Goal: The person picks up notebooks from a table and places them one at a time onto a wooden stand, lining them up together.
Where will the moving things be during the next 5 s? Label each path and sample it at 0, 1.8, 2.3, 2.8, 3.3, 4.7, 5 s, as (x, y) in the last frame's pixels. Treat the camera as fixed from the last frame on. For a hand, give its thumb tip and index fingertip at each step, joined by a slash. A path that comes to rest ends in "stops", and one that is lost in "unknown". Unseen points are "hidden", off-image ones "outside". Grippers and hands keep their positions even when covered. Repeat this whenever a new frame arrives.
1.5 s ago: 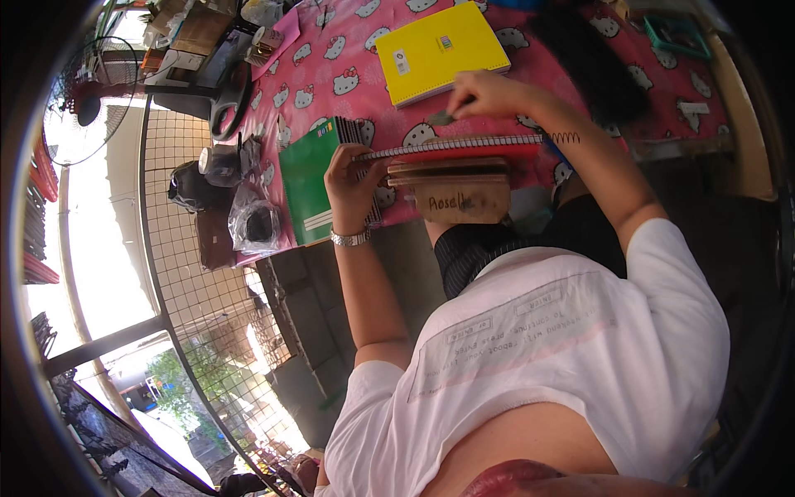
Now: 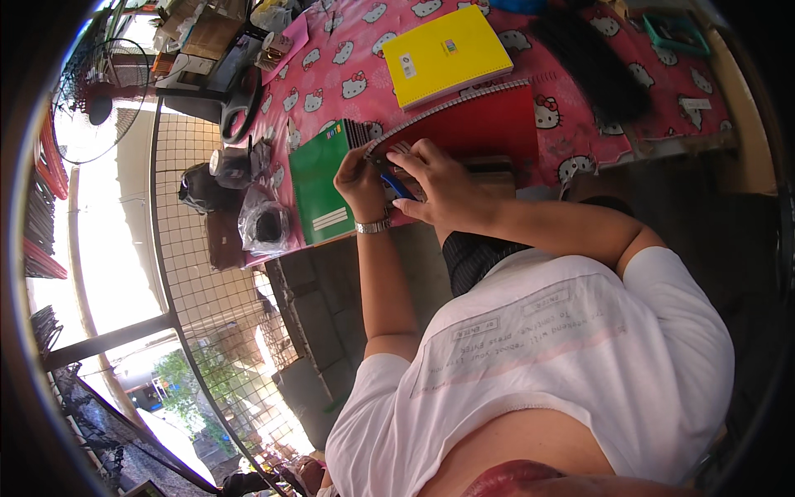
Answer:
red spiral notebook: (462, 127) (335, 178) (342, 179) stops
yellow notebook: (446, 55) (443, 55) (435, 46) (438, 46) (454, 119) (444, 149) (439, 154)
blue-handled pliers: (395, 181) (568, 142) stops
left hand: (371, 158)/(373, 143) (320, 193)/(303, 183) (444, 86)/(432, 65) (442, 87)/(444, 77) (365, 112)/(384, 98) (492, 146)/(487, 131) (487, 147)/(487, 136)
right hand: (402, 201)/(397, 157) (489, 70)/(492, 67) (479, 63)/(478, 60) (480, 73)/(476, 66) (498, 124)/(493, 112) (541, 126)/(522, 115) (543, 135)/(517, 130)

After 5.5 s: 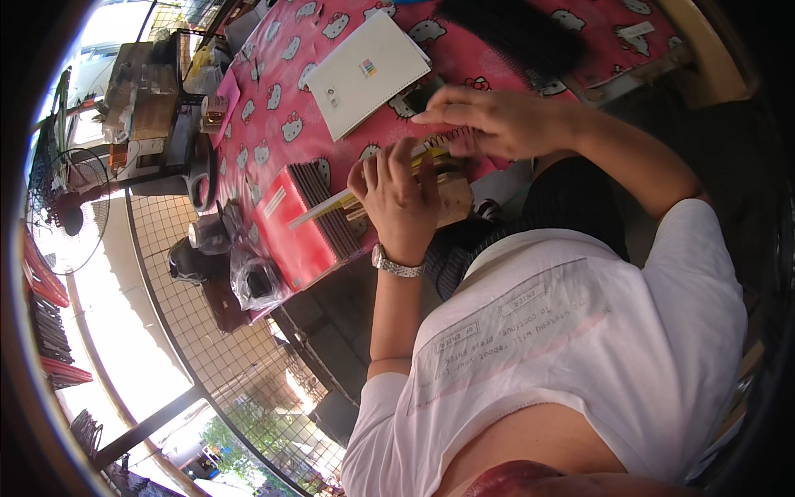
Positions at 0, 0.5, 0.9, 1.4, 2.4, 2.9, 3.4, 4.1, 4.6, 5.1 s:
yellow notebook: (363, 188) (359, 193) (378, 185) (390, 182) (421, 173) (420, 169) (423, 170) (399, 180) stops
small dark green pad: (422, 96) (419, 110) (416, 124) (429, 146) (389, 152) (380, 158) (373, 158) (349, 168) (346, 159) (344, 182)
black spiral coil: (445, 137) hidden hidden hidden (517, 153) (495, 149) (475, 146) (452, 142) (478, 145) (451, 157)
left hand: (424, 158)/(413, 141) (417, 168)/(411, 160) (426, 180)/(418, 171) (417, 163)/(385, 168) (410, 162)/(374, 174) (393, 168)/(361, 179) (394, 160)/(363, 166) (363, 175)/(340, 183) (345, 196)/(335, 192) (337, 197)/(330, 192)
right hand: (459, 148)/(427, 137) (421, 126)/(412, 104) (435, 131)/(409, 125) (445, 148)/(412, 135) (415, 146)/(395, 138) (392, 152)/(369, 147) (376, 155)/(360, 148) (375, 166)/(361, 157) (366, 158)/(347, 153) (369, 181)/(349, 179)

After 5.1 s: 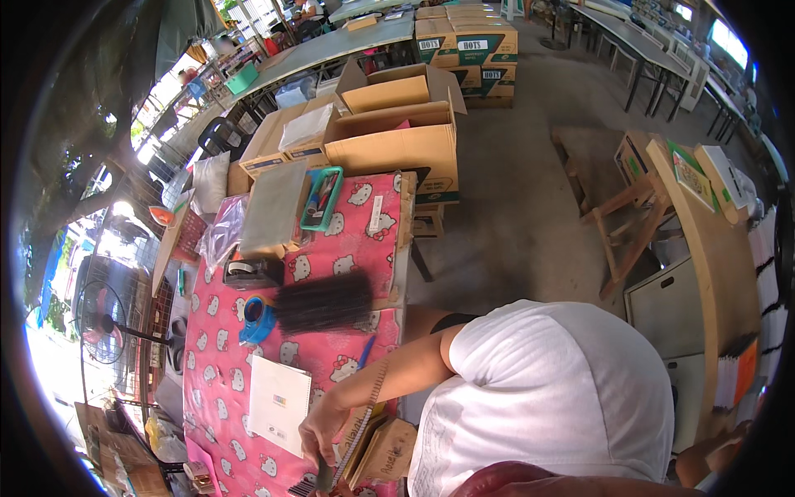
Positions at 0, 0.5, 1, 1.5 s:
yellow notebook: (353, 452) (353, 460) (348, 442) (339, 438)
blue-handled pliers: (366, 353) (366, 353) (344, 368) (325, 381)
small dark green pad: (323, 475) (320, 476) (329, 386) hidden
black spiral coil: (364, 416) (353, 447) (339, 438) (322, 434)
right hand: (336, 465)/(325, 471) (335, 467)/(325, 471) (362, 378)/(337, 381) (339, 358)/(322, 342)

